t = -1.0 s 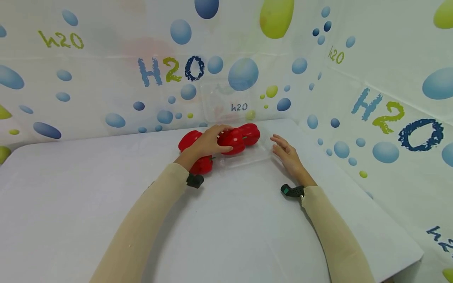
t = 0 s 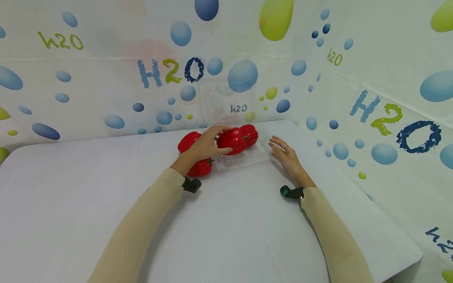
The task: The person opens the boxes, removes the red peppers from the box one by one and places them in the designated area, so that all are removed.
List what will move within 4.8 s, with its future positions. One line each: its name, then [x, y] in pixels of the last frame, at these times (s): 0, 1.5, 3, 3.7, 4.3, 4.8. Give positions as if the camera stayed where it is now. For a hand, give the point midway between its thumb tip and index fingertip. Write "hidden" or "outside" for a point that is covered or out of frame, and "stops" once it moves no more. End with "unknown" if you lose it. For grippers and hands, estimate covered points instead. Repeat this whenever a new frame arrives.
red bell pepper: [231, 141] [231, 140] [236, 141] [239, 142] [241, 144] [245, 148]
left hand: [226, 140] [225, 140] [229, 142] [232, 144] [235, 144] [241, 148]

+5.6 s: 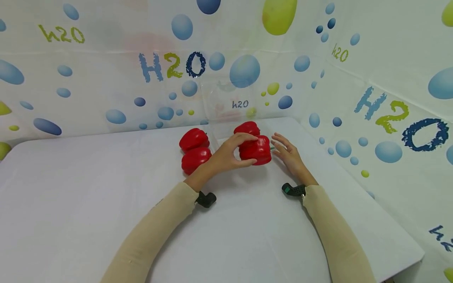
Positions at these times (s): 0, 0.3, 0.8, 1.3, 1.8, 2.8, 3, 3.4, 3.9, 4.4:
red bell pepper: [255, 150] [256, 152] [258, 156] [260, 162] [261, 169] [260, 174] stops
left hand: [250, 151] [252, 153] [253, 158] [256, 163] [257, 169] stops

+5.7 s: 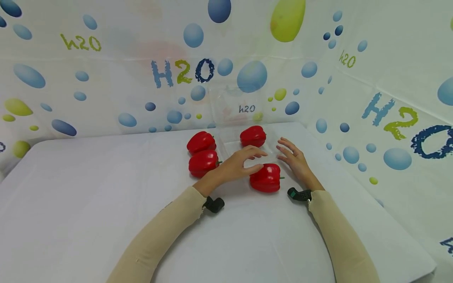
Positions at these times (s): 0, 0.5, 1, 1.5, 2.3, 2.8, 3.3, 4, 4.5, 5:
left hand: [259, 163] [257, 158] [258, 153] [259, 147] [255, 141] [251, 136] stops

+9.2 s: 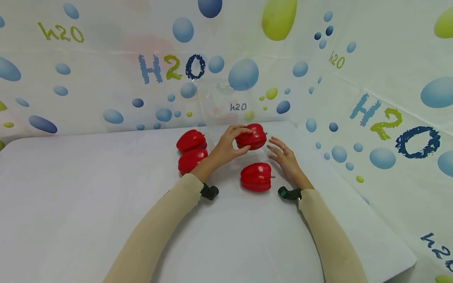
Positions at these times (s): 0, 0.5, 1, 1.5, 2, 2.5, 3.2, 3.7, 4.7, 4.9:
red bell pepper: [251, 137] [252, 138] [249, 140] [248, 142] [246, 145] [245, 148] [240, 154] [235, 159] [230, 168] [227, 170]
left hand: [245, 140] [244, 143] [242, 145] [240, 148] [237, 151] [237, 155] [231, 161] [227, 166] [220, 176] [217, 179]

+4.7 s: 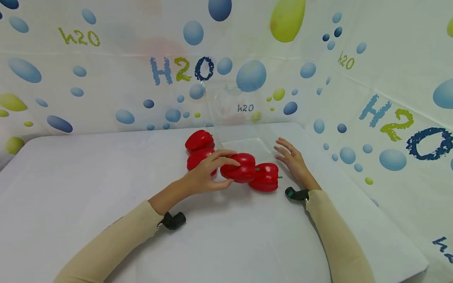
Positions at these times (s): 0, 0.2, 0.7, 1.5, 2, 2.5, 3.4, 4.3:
red bell pepper: [239, 167] [236, 170] [230, 175] [226, 183] [228, 183] [227, 183] [226, 183] [223, 184]
left hand: [229, 175] [226, 178] [219, 183] stops

